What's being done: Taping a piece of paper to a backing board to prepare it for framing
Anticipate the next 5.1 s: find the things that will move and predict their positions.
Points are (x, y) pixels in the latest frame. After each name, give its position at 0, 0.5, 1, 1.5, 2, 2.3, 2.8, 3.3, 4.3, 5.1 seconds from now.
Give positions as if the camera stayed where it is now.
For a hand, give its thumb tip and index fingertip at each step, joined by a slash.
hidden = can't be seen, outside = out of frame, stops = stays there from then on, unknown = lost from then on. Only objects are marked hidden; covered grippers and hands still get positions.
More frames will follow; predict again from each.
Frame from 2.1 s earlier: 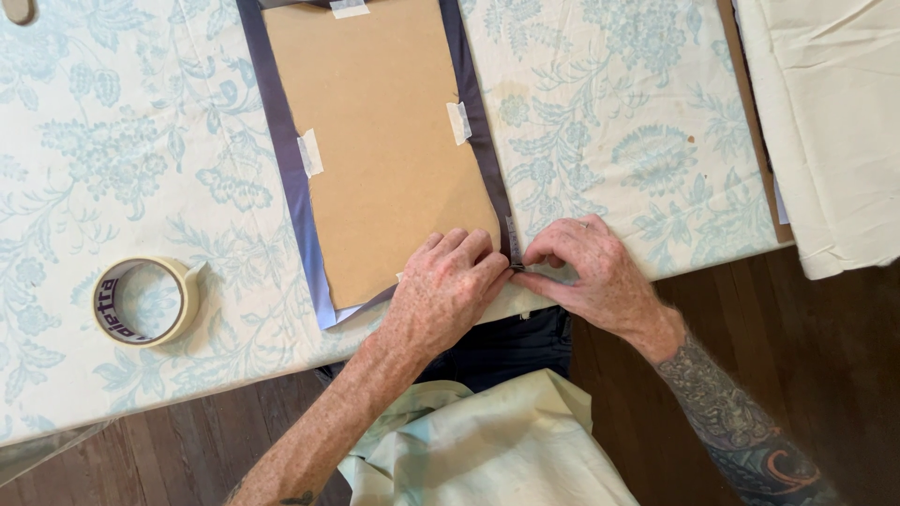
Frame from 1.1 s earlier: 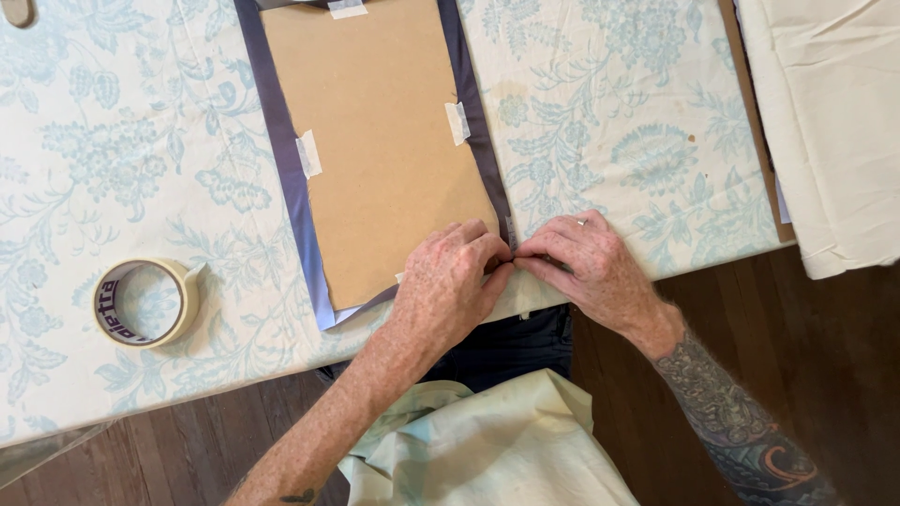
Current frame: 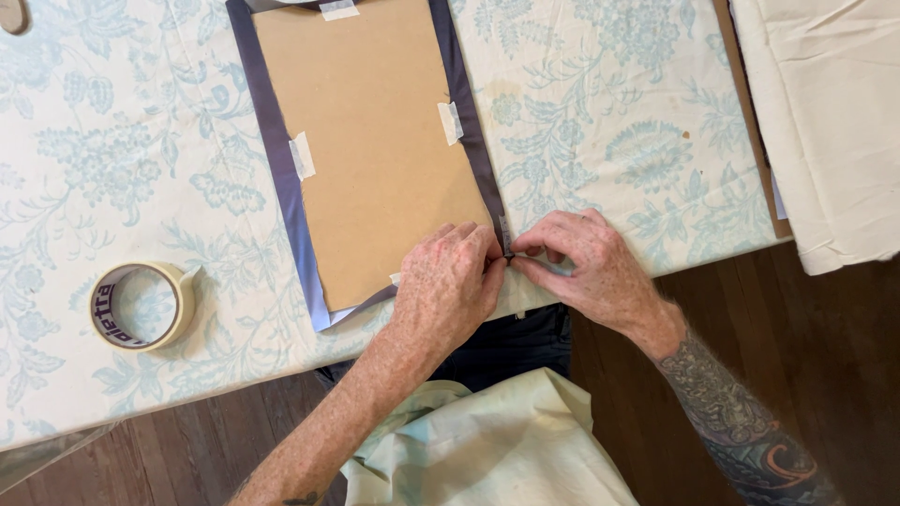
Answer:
left hand: (499, 268)/(488, 265) (499, 266)/(491, 265) (501, 266)/(490, 265) (501, 263)/(488, 265) (500, 264)/(489, 264) (500, 265)/(490, 265) (502, 266)/(492, 265) (500, 265)/(492, 264) (508, 285)/(494, 277) (501, 228)/(486, 237)
right hand: (515, 259)/(514, 251) (512, 260)/(514, 255) (511, 258)/(512, 253) (512, 261)/(512, 257) (513, 260)/(514, 256) (512, 261)/(513, 256) (510, 261)/(511, 257) (511, 267)/(509, 255) (531, 260)/(524, 254) (531, 241)/(525, 232)

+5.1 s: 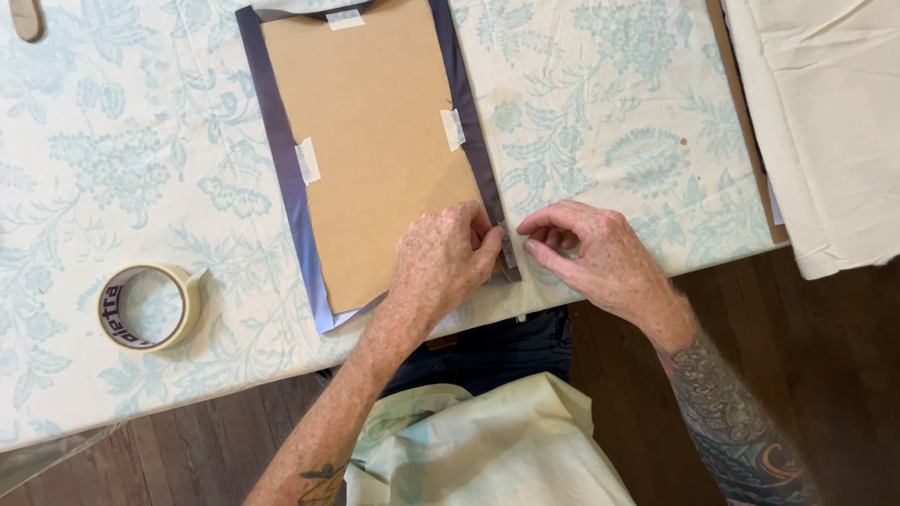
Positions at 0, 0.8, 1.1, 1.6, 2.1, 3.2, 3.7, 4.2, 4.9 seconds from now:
brown backing board wrapped with dark paper: (380, 152) (380, 152) (380, 152) (380, 152) (380, 152) (380, 152) (380, 152) (375, 158) (405, 187)
left hand: (500, 233)/(485, 243) (503, 240)/(489, 245) (471, 239)/(470, 238) (464, 301)/(471, 277) (446, 213)/(450, 212) (363, 252)/(343, 229) (316, 266)/(271, 213) (312, 261)/(316, 238) (516, 311)/(545, 328)
right hand: (528, 246)/(523, 237) (520, 251)/(518, 239) (496, 303)/(500, 280) (494, 284)/(497, 284) (497, 269)/(504, 263) (486, 222)/(492, 228) (516, 188)/(513, 159) (487, 176)/(492, 133) (393, 76)/(400, 75)

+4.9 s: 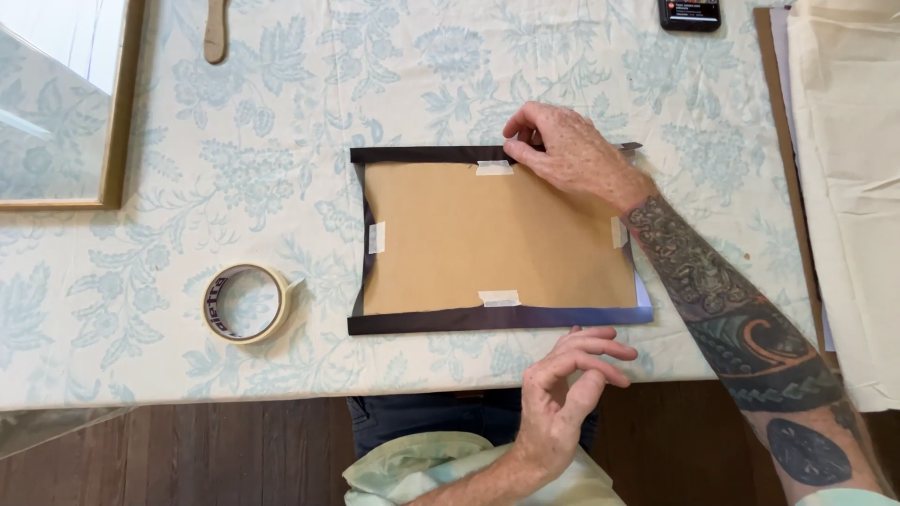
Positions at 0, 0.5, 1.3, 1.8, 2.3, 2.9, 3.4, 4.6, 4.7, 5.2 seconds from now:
roll of masking tape: (246, 302) (246, 302) (246, 302) (246, 302) (249, 296) (297, 341) (395, 339) (363, 369) (358, 374) (357, 376)
left hand: (601, 369)/(622, 391) (564, 396)/(591, 419) (432, 326)/(442, 300) (425, 320)/(435, 299) (302, 322)/(295, 279) (327, 377)/(313, 330) (425, 370)/(428, 342) (404, 369)/(405, 365) (396, 371)/(397, 361) (389, 371)/(393, 364)
right hand: (509, 142)/(511, 142) (522, 148)/(520, 142) (638, 255)/(641, 234) (625, 253)/(628, 235) (650, 260)/(652, 238) (523, 312)/(513, 289) (442, 338)/(439, 324) (416, 366)/(413, 356) (410, 368)/(404, 347) (406, 362)/(405, 341)

